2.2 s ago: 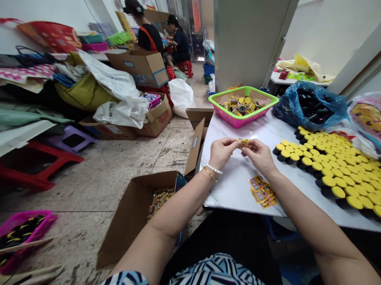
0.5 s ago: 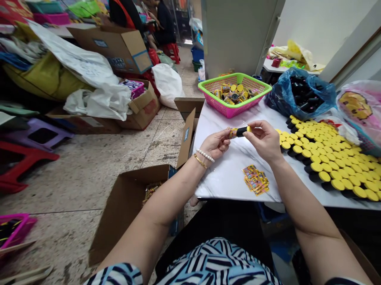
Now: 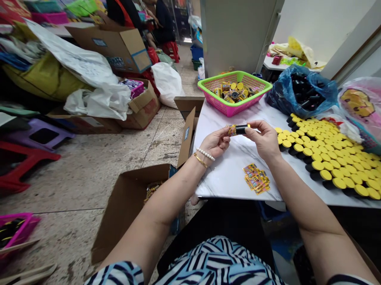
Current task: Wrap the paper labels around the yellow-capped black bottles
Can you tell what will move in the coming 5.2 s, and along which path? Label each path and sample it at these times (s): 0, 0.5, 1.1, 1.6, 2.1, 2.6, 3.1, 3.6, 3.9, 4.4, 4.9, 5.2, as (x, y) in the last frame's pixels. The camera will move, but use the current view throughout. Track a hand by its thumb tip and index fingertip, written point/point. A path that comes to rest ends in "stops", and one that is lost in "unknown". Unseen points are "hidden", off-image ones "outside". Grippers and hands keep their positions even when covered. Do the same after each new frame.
yellow printed label: (232, 130) (233, 132) (240, 126) (235, 132) (235, 134) (235, 134) (236, 140) (235, 137) (234, 137) (232, 136) (224, 106) (218, 123)
yellow-capped black bottle: (242, 129) (242, 132) (248, 126) (240, 133) (239, 136) (238, 135) (239, 141) (237, 139) (236, 140) (234, 137) (225, 106) (220, 124)
left hand: (230, 127)/(230, 128) (230, 127)/(229, 129) (234, 125)/(231, 123) (242, 136)/(241, 130) (240, 134)/(238, 131) (241, 135)/(239, 131) (239, 129)/(241, 138) (237, 128)/(236, 139) (235, 127)/(235, 139) (233, 127)/(235, 139) (221, 121)/(223, 126) (219, 119)/(222, 123)
right hand: (245, 129)/(249, 125) (243, 132)/(249, 128) (250, 130)/(256, 124) (243, 139)/(245, 129) (241, 141)/(242, 133) (239, 138)/(241, 133) (243, 141)/(243, 136) (239, 141)/(242, 137) (238, 141)/(241, 139) (231, 142)/(233, 132) (225, 105)/(229, 102) (221, 128)/(223, 121)

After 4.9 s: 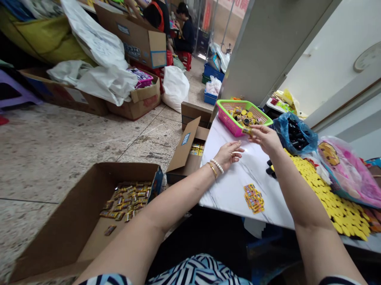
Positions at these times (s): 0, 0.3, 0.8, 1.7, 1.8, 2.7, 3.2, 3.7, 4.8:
yellow printed label: (247, 131) (239, 142) (242, 123) hidden hidden hidden hidden hidden hidden
yellow-capped black bottle: (249, 131) (242, 145) (243, 123) hidden hidden hidden hidden hidden hidden
yellow printed label: hidden hidden hidden hidden hidden (255, 190) (247, 153) (252, 157) (248, 155)
yellow-capped black bottle: hidden hidden hidden hidden (274, 169) (273, 169) (269, 168) hidden (264, 165)
left hand: (243, 142)/(240, 145) (242, 140)/(241, 144) (246, 143)/(244, 149) (258, 170)/(253, 169) (256, 183)/(257, 179) (258, 188)/(260, 185) (248, 153)/(247, 154) (247, 146)/(242, 147) (249, 152)/(246, 153)
right hand: (250, 131)/(250, 129) (243, 148)/(243, 142) (245, 124)/(245, 121) (277, 160)/(276, 154) (275, 169)/(274, 163) (276, 169)/(272, 168) (264, 155)/(263, 159) (254, 157)/(252, 157) (263, 162)/(262, 160)

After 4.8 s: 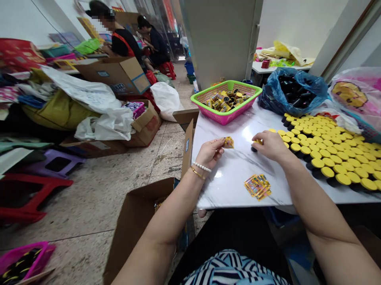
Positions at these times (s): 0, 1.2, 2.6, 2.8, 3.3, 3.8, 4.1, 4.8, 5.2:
yellow printed label: (228, 142) (229, 141) (227, 144) (229, 144) (228, 143) (228, 151) (226, 151) (229, 150) (230, 150)
yellow-capped black bottle: (255, 146) (237, 140) (232, 145) (233, 144) (232, 144) (230, 152) stops
left hand: (227, 140)/(227, 141) (227, 139)/(226, 140) (234, 145)/(234, 143) (232, 142)/(233, 141) (234, 148)/(232, 144) (229, 143)/(231, 150) (227, 145)/(231, 152) (230, 142)/(232, 152) (230, 140)/(232, 150)
right hand: (252, 143)/(252, 140) (237, 142)/(240, 136) (232, 151)/(234, 145) (233, 149)/(236, 140) (233, 148)/(236, 146) (233, 154)/(236, 148) stops

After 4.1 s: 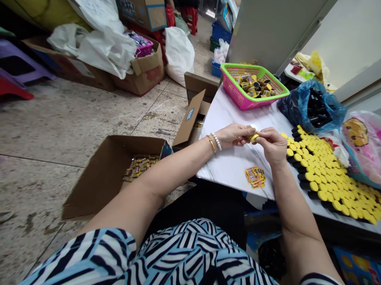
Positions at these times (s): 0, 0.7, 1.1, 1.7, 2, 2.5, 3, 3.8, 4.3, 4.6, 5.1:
yellow printed label: (251, 135) (253, 135) (252, 136) (250, 133) (245, 135) (249, 113) hidden hidden hidden hidden hidden
yellow-capped black bottle: (254, 138) (255, 138) (254, 139) (251, 136) (246, 136) (253, 114) hidden hidden hidden hidden hidden
yellow printed label: hidden hidden hidden hidden hidden hidden hidden (269, 171) (261, 133) (259, 132) (258, 128)
yellow-capped black bottle: hidden hidden hidden hidden hidden hidden hidden (286, 145) (284, 145) (276, 150) hidden
left hand: (258, 130)/(254, 138) (258, 129)/(253, 139) (256, 127)/(254, 137) (255, 126)/(250, 137) (251, 122)/(246, 136) (241, 119)/(243, 127) (260, 146)/(256, 146) (267, 167)/(266, 167) (263, 136)/(256, 135) (259, 134)/(254, 132) (257, 125)/(253, 124)
right hand: (254, 139)/(257, 136) (256, 140)/(258, 137) (257, 139)/(258, 136) (254, 138)/(257, 137) (248, 137)/(252, 133) (249, 113)/(254, 109) (285, 144)/(289, 142) (286, 147)/(286, 142) (282, 146)/(284, 140) (275, 140)/(276, 141) (263, 129)/(259, 134)

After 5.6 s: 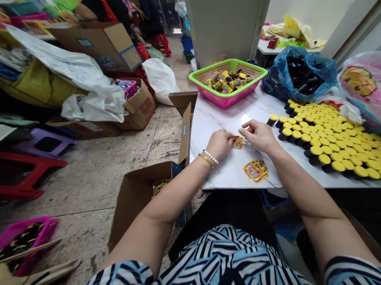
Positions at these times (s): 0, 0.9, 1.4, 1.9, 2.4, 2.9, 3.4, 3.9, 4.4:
yellow printed label: (236, 123) (237, 126) (233, 127) (230, 125) (233, 123) (231, 124) (232, 126) (231, 126) (230, 131)
yellow-capped black bottle: hidden (267, 132) (267, 132) (260, 125) (251, 118) (243, 120) (243, 123) (240, 125) (236, 131)
left hand: (233, 138)/(236, 141) (229, 117)/(223, 123) (229, 118)/(231, 127) (229, 121)/(226, 125) (229, 123)/(229, 124) (227, 121)/(227, 123) (231, 123)/(232, 125) (235, 124)/(234, 120) (238, 129)/(237, 124)
right hand: (240, 130)/(242, 129) (238, 123)/(241, 132) (238, 124)/(240, 134) (250, 133)/(256, 127) (253, 120)/(251, 115) (244, 126)/(247, 117) (240, 129)/(245, 120) (240, 132)/(243, 118) (238, 136)/(236, 124)

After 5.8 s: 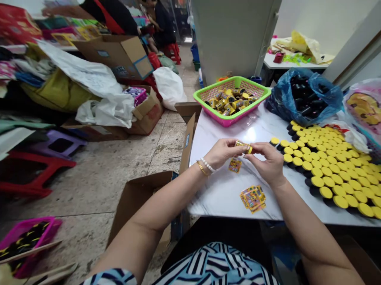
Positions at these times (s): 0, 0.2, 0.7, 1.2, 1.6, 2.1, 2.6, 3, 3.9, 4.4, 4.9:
yellow printed label: (242, 147) (248, 141) (243, 143) (243, 146) (243, 147) (240, 145) (239, 147) (238, 146) (230, 139) hidden hidden
yellow-capped black bottle: (247, 149) (252, 143) (246, 144) (246, 148) (245, 148) (242, 148) (241, 150) (240, 149) (232, 140) hidden hidden
left hand: (248, 148)/(246, 149) (254, 138)/(251, 142) (246, 132)/(245, 143) (247, 139)/(245, 148) (246, 138)/(244, 150) (243, 137)/(240, 150) (243, 140)/(239, 150) (243, 139)/(240, 151) (229, 128)/(235, 145) (225, 131)/(224, 134) (236, 137)/(231, 143)
right hand: (246, 155)/(249, 146) (251, 149)/(254, 141) (246, 148)/(247, 140) (247, 150)/(248, 144) (247, 149)/(250, 147) (246, 148)/(249, 148) (244, 150)/(247, 149) (244, 149)/(247, 149) (229, 140)/(234, 134) (226, 147)/(227, 145) (235, 160)/(234, 162)

